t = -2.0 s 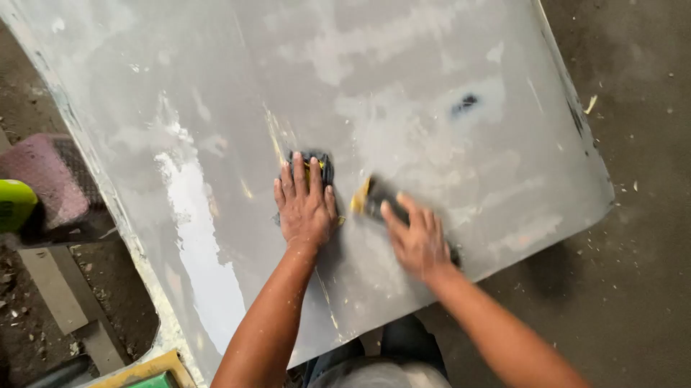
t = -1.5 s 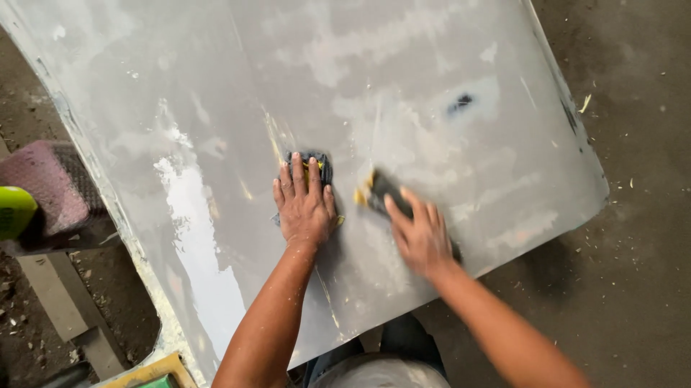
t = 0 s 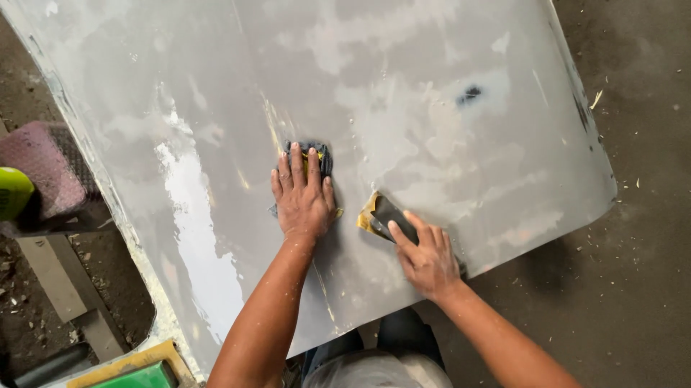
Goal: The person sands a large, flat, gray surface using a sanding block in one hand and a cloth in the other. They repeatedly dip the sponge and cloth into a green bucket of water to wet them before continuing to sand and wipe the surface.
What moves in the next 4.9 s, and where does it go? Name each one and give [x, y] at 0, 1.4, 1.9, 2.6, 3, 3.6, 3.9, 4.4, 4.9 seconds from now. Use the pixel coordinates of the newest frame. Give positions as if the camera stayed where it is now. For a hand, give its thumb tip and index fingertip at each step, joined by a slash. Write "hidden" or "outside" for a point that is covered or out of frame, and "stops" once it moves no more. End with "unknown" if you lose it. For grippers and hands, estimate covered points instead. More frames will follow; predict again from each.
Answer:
dark sanding block wrapped in sandpaper: [410, 237] [421, 206] [421, 235] [420, 234] [406, 129] [404, 126] [423, 237] [421, 159] [503, 173]
gray and yellow cloth: [308, 167] [308, 168] [309, 167] [307, 167] [308, 169] [308, 169] [308, 166] [308, 168] [350, 83]
left hand: [326, 181]/[310, 150] [327, 180]/[311, 151] [327, 180]/[312, 150] [326, 181]/[311, 151] [326, 182]/[310, 151] [326, 181]/[310, 150] [327, 179]/[312, 149] [327, 180]/[312, 150] [364, 93]/[353, 60]
right hand: [401, 249]/[391, 223] [409, 213]/[404, 186] [408, 241]/[402, 215] [409, 245]/[401, 218] [392, 141]/[388, 108] [391, 140]/[387, 107] [412, 249]/[407, 223] [405, 167]/[407, 134] [484, 180]/[504, 151]

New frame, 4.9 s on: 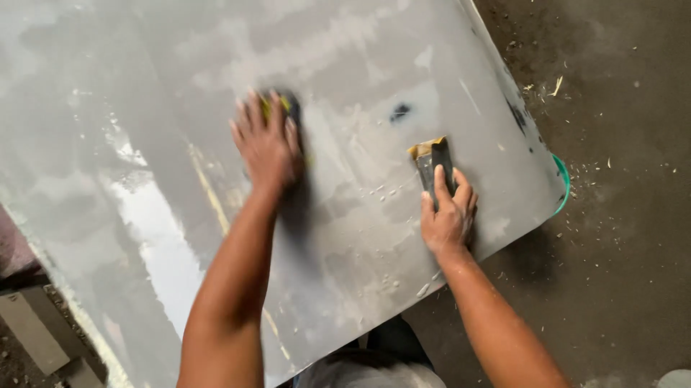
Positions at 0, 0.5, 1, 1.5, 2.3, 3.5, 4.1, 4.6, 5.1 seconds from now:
dark sanding block wrapped in sandpaper: [441, 190] [460, 177] [458, 178] [444, 238] [612, 237] [483, 191] [491, 201] [562, 195] outside
gray and yellow cloth: [275, 116] [391, 258] [378, 163] [292, 262] [579, 182] [497, 178] [506, 187] [603, 171] outside
left hand: [291, 124]/[274, 93] [397, 282]/[407, 252] [400, 181]/[392, 148] [313, 270]/[293, 247] [581, 188]/[586, 166] [499, 175]/[497, 171] [519, 180]/[513, 178] [616, 181]/[599, 175] outside
right hand: [424, 198]/[438, 168] [443, 182]/[457, 150] [441, 186]/[456, 153] [427, 243]/[438, 215] [610, 230]/[623, 211] [484, 194]/[485, 194] [492, 189]/[496, 186] [575, 194]/[560, 189] outside

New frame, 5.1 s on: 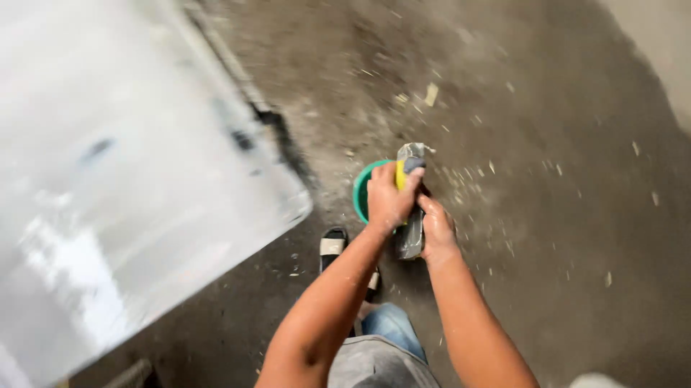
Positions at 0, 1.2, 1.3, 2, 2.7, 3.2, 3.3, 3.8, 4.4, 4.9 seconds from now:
dark sanding block wrapped in sandpaper: [410, 205] [152, 216] [153, 213] [172, 211] [167, 219] [48, 325] [28, 335] outside [30, 303] [22, 284]
gray and yellow cloth: [408, 172] outside outside outside [18, 352] outside outside outside outside outside
left hand: [421, 173]/[398, 163] outside [28, 136]/outside [22, 232]/outside [59, 365]/[45, 335] outside outside outside outside outside
right hand: [417, 189]/[402, 181] [147, 227]/[145, 197] [150, 227]/[149, 196] [166, 217]/[170, 189] [162, 227]/[163, 198] [57, 341]/[23, 319] [37, 350]/[5, 327] [2, 282]/outside [37, 315]/[13, 293] [28, 296]/[3, 272]

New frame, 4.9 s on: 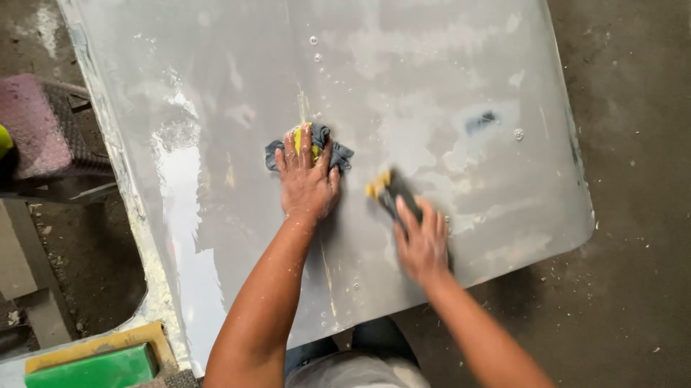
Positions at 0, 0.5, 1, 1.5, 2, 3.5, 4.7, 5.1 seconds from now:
dark sanding block wrapped in sandpaper: [408, 218] [423, 152] [428, 129] [425, 168] [424, 248] [413, 134] [430, 150] [422, 249]
gray and yellow cloth: [308, 149] [311, 150] [316, 154] [316, 150] [315, 148] [317, 150] [320, 152] [326, 154]
left hand: [335, 169]/[328, 136] [340, 167]/[328, 136] [342, 173]/[332, 139] [344, 175]/[333, 143] [344, 172]/[332, 138] [346, 171]/[335, 138] [346, 171]/[335, 140] [345, 178]/[338, 147]
right hand: [397, 229]/[399, 202] [408, 162]/[417, 133] [412, 143]/[419, 113] [411, 179]/[421, 150] [414, 255]/[418, 228] [402, 143]/[404, 113] [414, 158]/[421, 127] [411, 260]/[410, 233]

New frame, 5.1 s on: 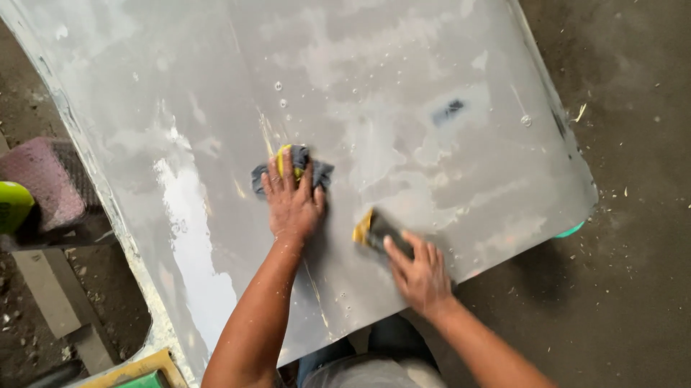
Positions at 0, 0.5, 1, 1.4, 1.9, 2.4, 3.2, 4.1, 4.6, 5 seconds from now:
dark sanding block wrapped in sandpaper: [402, 251] [409, 233] [436, 161] [463, 215] [465, 215] [467, 217] [471, 226] [470, 225] [420, 255] [356, 143]
gray and yellow cloth: [292, 171] [317, 146] [276, 141] [271, 146] [271, 146] [271, 146] [271, 146] [271, 146] [271, 146] [286, 195]
left hand: [317, 191]/[305, 162] [342, 166]/[336, 137] [300, 157]/[293, 131] [408, 196]/[386, 148] [404, 284]/[407, 234] [421, 174]/[402, 126] [422, 166]/[408, 124] [371, 185]/[354, 141] [328, 211]/[317, 176] [312, 212]/[304, 186]
right hand: [392, 263]/[387, 236] [399, 251]/[397, 221] [419, 170]/[426, 141] [445, 219]/[463, 195] [447, 220]/[465, 194] [448, 223]/[467, 199] [451, 231]/[473, 207] [451, 232]/[472, 208] [409, 266]/[412, 240] [346, 159]/[343, 128]

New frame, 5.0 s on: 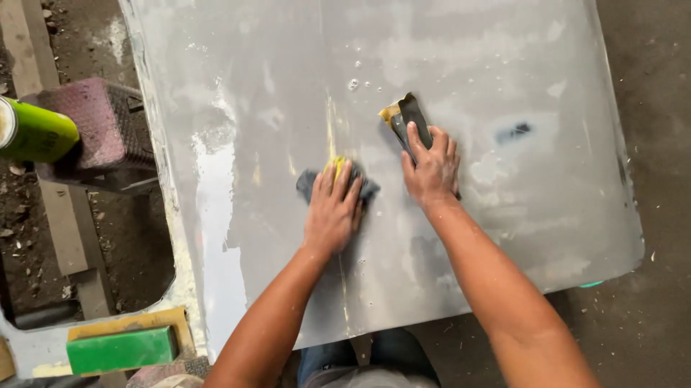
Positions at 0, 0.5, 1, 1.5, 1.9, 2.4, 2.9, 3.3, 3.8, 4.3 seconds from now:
dark sanding block wrapped in sandpaper: [419, 144] [428, 176] [433, 250] [450, 255] [478, 125] [469, 161] [464, 260] [473, 126] [471, 146] [451, 235]
left hand: [360, 203]/[358, 176] [367, 187]/[366, 159] stops
right hand: [405, 158]/[410, 127] [414, 188]/[421, 155] [422, 264]/[423, 236] [438, 269]/[447, 238] [459, 137]/[472, 106] [453, 173]/[464, 142] [446, 264]/[458, 236] [453, 135]/[468, 104] [453, 156]/[465, 125] [437, 244]/[444, 214]

